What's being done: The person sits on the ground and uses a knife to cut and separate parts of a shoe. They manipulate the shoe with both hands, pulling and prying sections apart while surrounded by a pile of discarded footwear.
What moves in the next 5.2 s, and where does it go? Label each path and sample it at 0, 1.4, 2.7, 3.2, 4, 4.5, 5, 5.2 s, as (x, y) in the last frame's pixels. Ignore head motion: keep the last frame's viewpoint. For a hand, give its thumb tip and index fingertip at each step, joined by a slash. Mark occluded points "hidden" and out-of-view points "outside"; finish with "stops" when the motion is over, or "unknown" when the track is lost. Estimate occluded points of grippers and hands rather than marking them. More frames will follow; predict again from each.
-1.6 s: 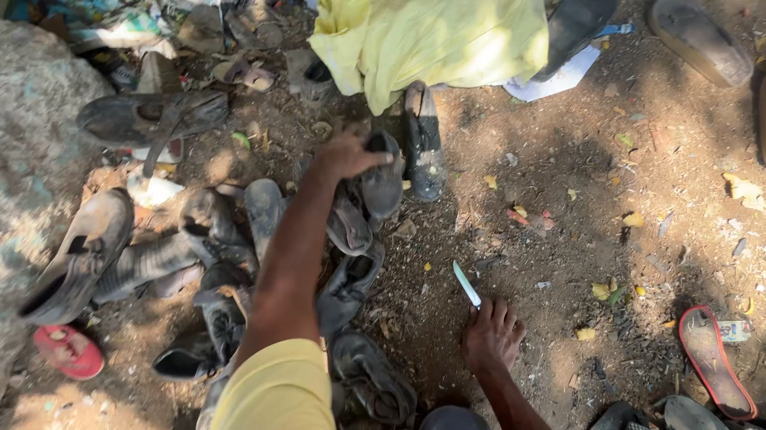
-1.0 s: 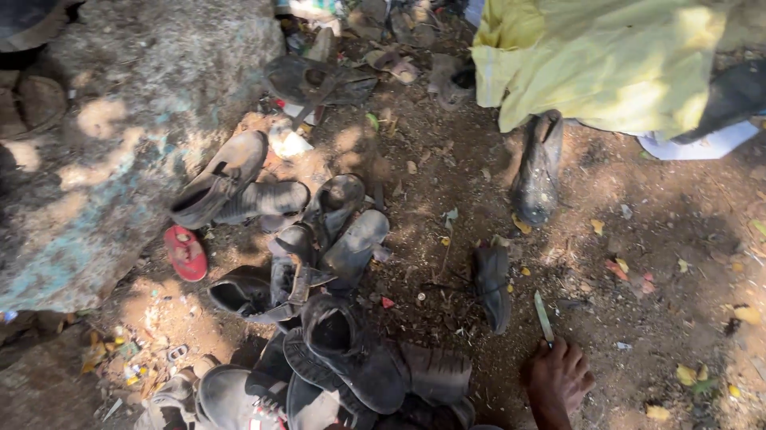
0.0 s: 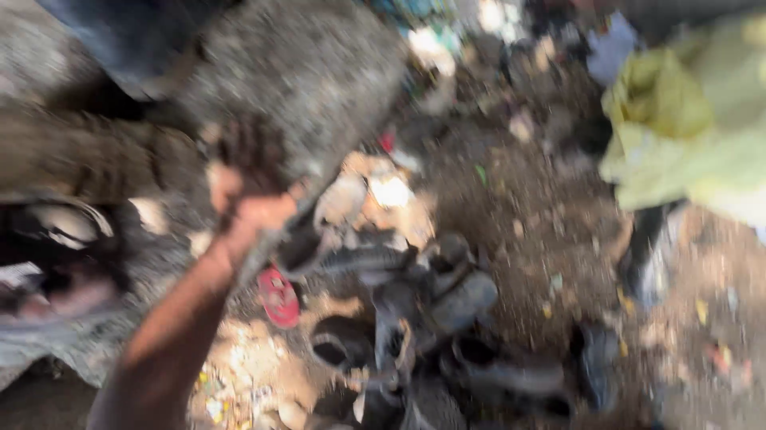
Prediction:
knife with blue handle: hidden (391, 279) hidden (526, 173) (522, 319) outside outside (582, 399)
white lace-up sneaker: hidden hidden (416, 359) (451, 280) stops
black strap shoe with red insole: hidden (416, 183) (363, 390) stops
black speckled shoe: (652, 253) (652, 253) (652, 253) (652, 253) (654, 283) (531, 382) hidden hidden
left hand: (305, 183)/(275, 132) (314, 204)/(298, 176) (338, 225)/(315, 187) (341, 229)/(315, 190) (350, 247)/(322, 206) (344, 248)/(320, 210) (323, 248)/(295, 205) (311, 217)/(287, 178)

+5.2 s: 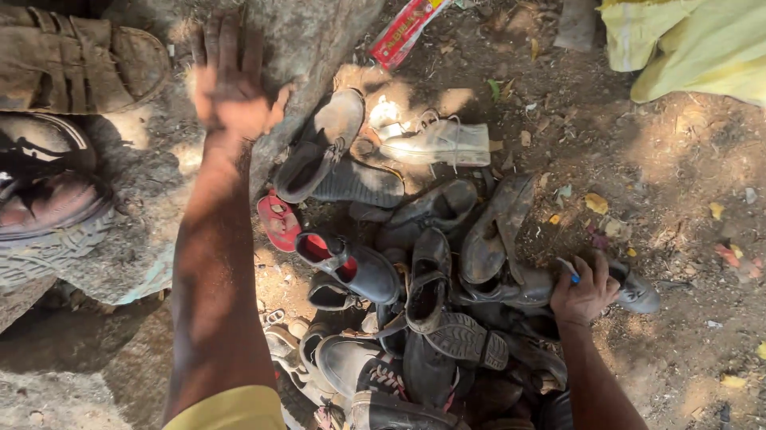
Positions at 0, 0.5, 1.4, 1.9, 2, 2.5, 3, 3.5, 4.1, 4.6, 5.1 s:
knife with blue handle: (570, 272) (541, 253) (603, 269) (514, 357) (483, 253) (469, 195) outside outside outside outside outside
white lace-up sneaker: (437, 143) (437, 143) (437, 143) (437, 143) (437, 143) (512, 193) outside outside stops
dusty grey-brown shoe: (320, 145) (308, 121) (275, 222) outside outside outside outside outside outside stops
dark shoe with ribbed sole: (359, 184) (359, 184) (333, 192) outside outside outside outside outside outside stops
left hand: (285, 82)/(249, 29) (338, 160)/(330, 120) (349, 257)/(338, 210) outside outside outside outside outside/(308, 390) outside outside outside
right hand: (563, 265)/(571, 259) (547, 264)/(555, 259) (601, 308)/(625, 277) (509, 383)/(514, 371) (489, 272)/(496, 265) (486, 204)/(495, 194) outside outside outside outside outside

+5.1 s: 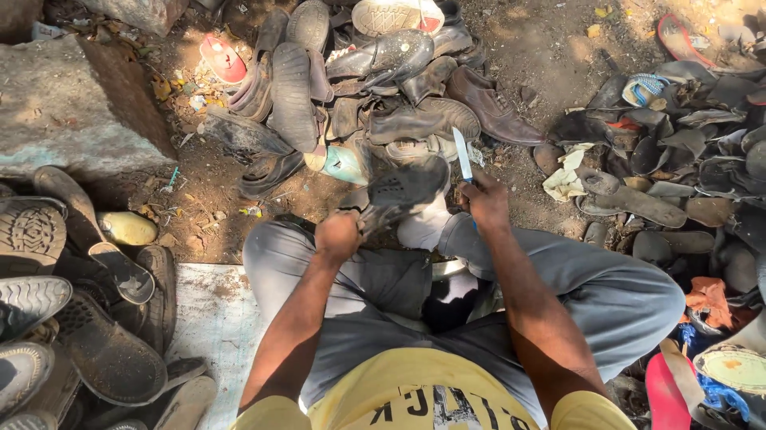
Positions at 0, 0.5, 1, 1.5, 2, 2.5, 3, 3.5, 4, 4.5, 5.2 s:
knife with blue handle: (463, 160) (472, 152) (469, 154) (444, 181) (409, 186) (397, 191) (389, 192) (392, 202) (386, 198) (379, 199) (389, 238)
dusty black perforated shoe (upper): (397, 193) (406, 191) (405, 141) (389, 156) (378, 166) (378, 163) (374, 162) (374, 164) (378, 161) (376, 162) (386, 174)
left hand: (364, 231)/(357, 222) (365, 199)/(364, 196) (370, 165)/(368, 166) (383, 199)/(366, 180) (376, 188)/(372, 187) (374, 198)/(374, 194) (367, 198)/(370, 196) (370, 202)/(369, 196) (372, 195)/(369, 189) (371, 195)/(366, 188) (386, 202)/(384, 199)
right hand: (462, 185)/(462, 171) (470, 182)/(470, 167) (465, 180)/(465, 167) (445, 199)/(446, 182) (419, 204)/(417, 190) (405, 206)/(404, 194) (405, 219)/(406, 200) (403, 224)/(405, 201) (399, 222)/(402, 200) (384, 206)/(387, 208) (391, 249)/(393, 247)

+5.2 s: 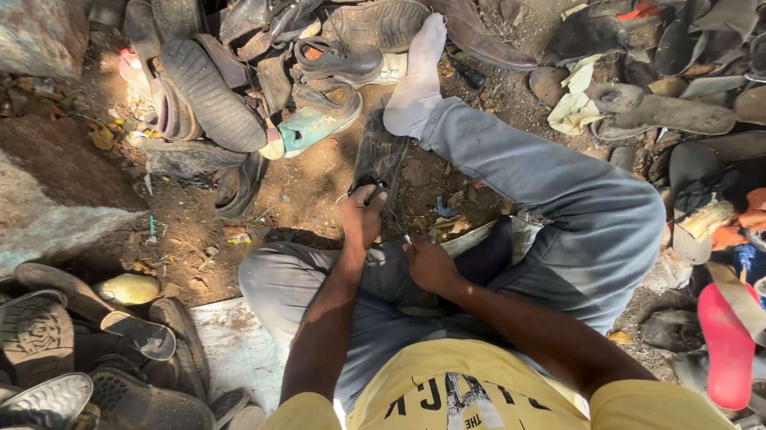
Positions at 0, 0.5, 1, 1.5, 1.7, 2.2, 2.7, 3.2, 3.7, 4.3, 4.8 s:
knife with blue handle: (401, 229) (403, 250) (410, 226) (405, 238) (406, 238) (409, 239) (437, 207) (400, 165) (389, 166) (400, 184) (388, 167)
dusty black perforated shoe (upper): (378, 161) (404, 165) (396, 162) (398, 163) (395, 161) (400, 162) (351, 178) (324, 167) (324, 166) (338, 189) (343, 188)
left hand: (385, 195)/(384, 190) (402, 197)/(401, 190) (395, 191)/(392, 189) (396, 191)/(395, 188) (408, 190)/(407, 190) (390, 227)/(394, 217) (397, 203)/(400, 191) (381, 153)/(374, 147) (367, 146)/(369, 141) (390, 154)/(370, 151) (369, 167)/(369, 159)
right hand: (404, 242)/(408, 237) (401, 270)/(405, 272) (405, 238)/(411, 241) (399, 247)/(396, 258) (389, 246)/(389, 251) (409, 252)/(409, 262) (438, 218)/(445, 214) (405, 176)/(409, 170) (392, 181)/(398, 180) (402, 189)/(405, 179) (393, 176)/(396, 173)

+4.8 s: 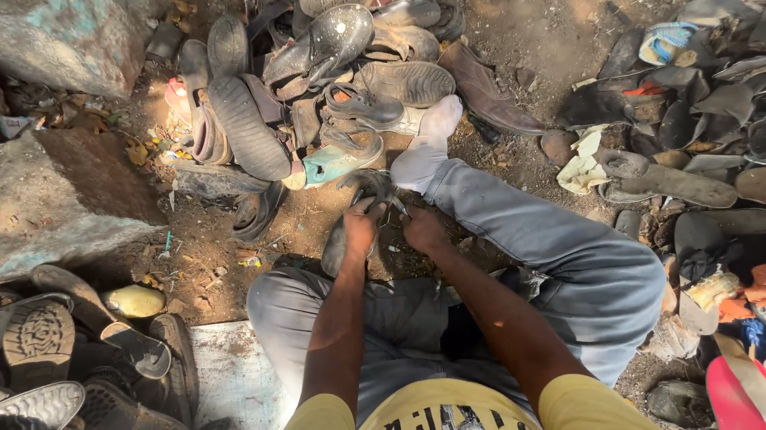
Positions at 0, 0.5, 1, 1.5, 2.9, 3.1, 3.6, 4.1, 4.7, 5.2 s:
knife with blue handle: (400, 208) (397, 230) (377, 266) (404, 244) (432, 270) (416, 267) (420, 286) (421, 265) (404, 197) (393, 199)
dusty black perforated shoe (upper): (357, 221) (358, 213) (347, 199) (381, 200) (386, 200) (385, 205) (387, 211) (365, 218) (365, 227) (355, 216)
dark shoe sole with grid heel: hidden hidden (379, 202) hidden (400, 201) stops
left hand: (383, 205)/(384, 198) (379, 202)/(377, 192) (354, 191)/(352, 183) (397, 221)/(374, 194) (385, 199)/(396, 212) (384, 203)/(395, 212) (386, 205)/(402, 212) (365, 237)/(355, 216) (376, 192)/(363, 182) (371, 186)/(365, 189)
right hand: (404, 217)/(407, 214) (398, 241)/(404, 235) (388, 288)/(388, 278) (404, 254)/(405, 242) (433, 291)/(437, 292) (410, 279)/(414, 285) (412, 295)/(423, 287) (414, 289)/(421, 283) (413, 220)/(417, 195) (400, 220)/(401, 194)

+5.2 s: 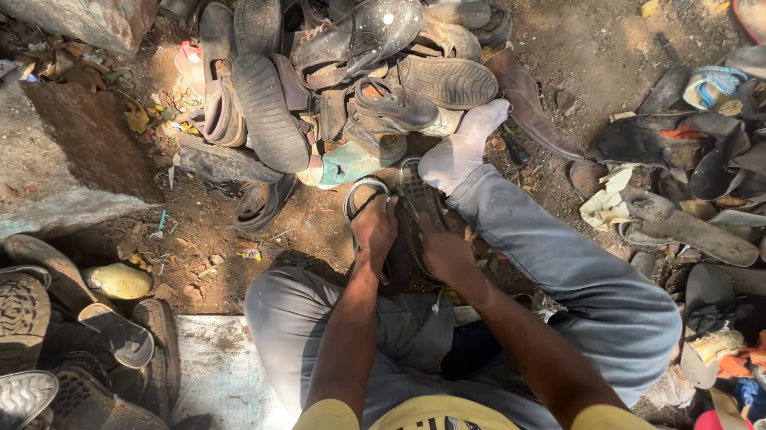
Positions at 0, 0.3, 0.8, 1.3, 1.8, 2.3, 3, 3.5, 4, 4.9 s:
knife with blue handle: (414, 213) (407, 200) (410, 218) (425, 254) (411, 256) (443, 287) (430, 242) (446, 222) (452, 230) (454, 248)
dusty black perforated shoe (upper): (373, 227) (373, 226) (375, 226) (373, 234) (365, 233) (358, 236) (752, 247) hidden hidden hidden
dark shoe sole with grid heel: (424, 213) (424, 213) (424, 213) (424, 213) (424, 213) (424, 213) (424, 213) (424, 218) (36, 326) hidden
brown leather shoe: (530, 105) (530, 105) (530, 105) (530, 105) (530, 105) (530, 105) (530, 105) (530, 105) (530, 105) (582, 74)
left hand: (395, 198)/(387, 199) (394, 199)/(387, 204) (384, 198)/(378, 206) (369, 202)/(360, 205) (363, 202)/(345, 203) (325, 196)/(319, 197) (631, 331)/(639, 292) (408, 216)/(395, 222) (96, 344)/(120, 319) (568, 111)/(581, 83)
right hand: (420, 236)/(423, 208) (415, 232)/(414, 198) (423, 256)/(418, 221) (438, 271)/(436, 247) (423, 277)/(416, 246) (442, 306)/(429, 280) (440, 265)/(445, 244) (450, 246)/(456, 225) (455, 259)/(461, 232) (448, 256)/(450, 241)

